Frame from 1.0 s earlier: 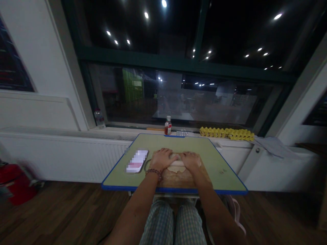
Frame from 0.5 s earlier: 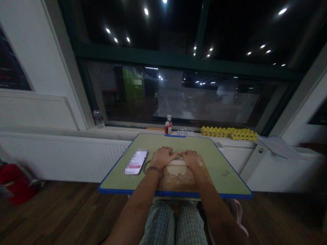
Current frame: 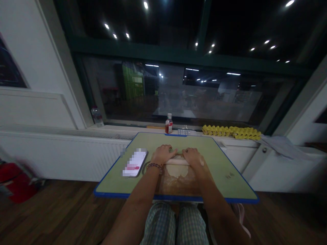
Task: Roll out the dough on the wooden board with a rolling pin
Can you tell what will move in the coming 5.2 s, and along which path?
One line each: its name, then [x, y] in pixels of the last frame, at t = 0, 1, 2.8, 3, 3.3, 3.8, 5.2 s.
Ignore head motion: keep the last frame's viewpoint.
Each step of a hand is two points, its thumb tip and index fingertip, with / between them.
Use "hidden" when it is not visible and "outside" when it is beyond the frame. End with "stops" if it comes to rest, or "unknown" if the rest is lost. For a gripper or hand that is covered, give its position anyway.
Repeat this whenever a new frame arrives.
wooden rolling pin: [178, 162] [178, 160] [178, 164] [178, 166] [179, 168] [180, 173] [178, 165]
left hand: [177, 150]/[172, 149] [175, 144]/[169, 146] [173, 158]/[172, 157] [174, 159]/[170, 157] [175, 163]/[171, 158] [175, 170]/[172, 162] [173, 158]/[173, 157]

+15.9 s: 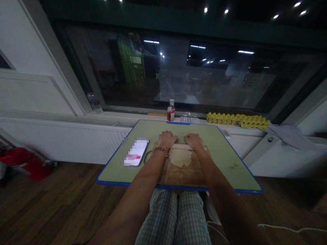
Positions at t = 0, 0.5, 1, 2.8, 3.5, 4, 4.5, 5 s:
left hand: [176, 136]/[172, 137] [176, 137]/[172, 139] [177, 144]/[175, 145] unknown
right hand: [186, 137]/[186, 138] [185, 139]/[187, 139] [185, 144]/[185, 144] [185, 141]/[187, 137] [185, 138]/[187, 136] [185, 137]/[187, 136] [184, 140]/[185, 140] [185, 146]/[183, 144]

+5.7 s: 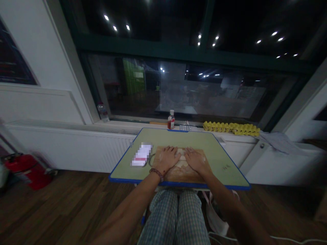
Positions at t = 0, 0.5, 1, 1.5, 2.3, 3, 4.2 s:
wooden rolling pin: [182, 158] [182, 158] [182, 155] [181, 154] [181, 155] [182, 158] [200, 148]
flat round dough: [181, 162] [181, 162] [181, 162] [181, 162] [181, 162] [181, 162] [179, 155]
left hand: [179, 154]/[178, 151] [180, 154]/[177, 151] [179, 150]/[177, 149] [179, 147]/[176, 145] [179, 151]/[178, 150] [177, 164]/[176, 149] [182, 164]/[185, 160]
right hand: [186, 154]/[186, 151] [186, 154]/[185, 151] [185, 151]/[184, 149] [183, 148]/[183, 146] [185, 150]/[184, 147] [190, 162]/[190, 156] [196, 152]/[196, 153]

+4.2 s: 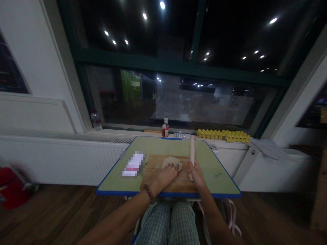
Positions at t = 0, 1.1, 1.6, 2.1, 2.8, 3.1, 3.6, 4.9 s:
wooden rolling pin: [192, 157] [192, 157] [192, 157] [191, 157] [176, 163] [174, 166] [175, 166] [175, 163]
flat round dough: [172, 164] [173, 171] stops
left hand: [175, 173]/[178, 169] [166, 161]/[169, 157] [169, 155]/[169, 157] [178, 166]/[179, 168] [169, 154]/[170, 147] [168, 159]/[167, 153] [167, 159]/[166, 153] [167, 152]/[163, 150]

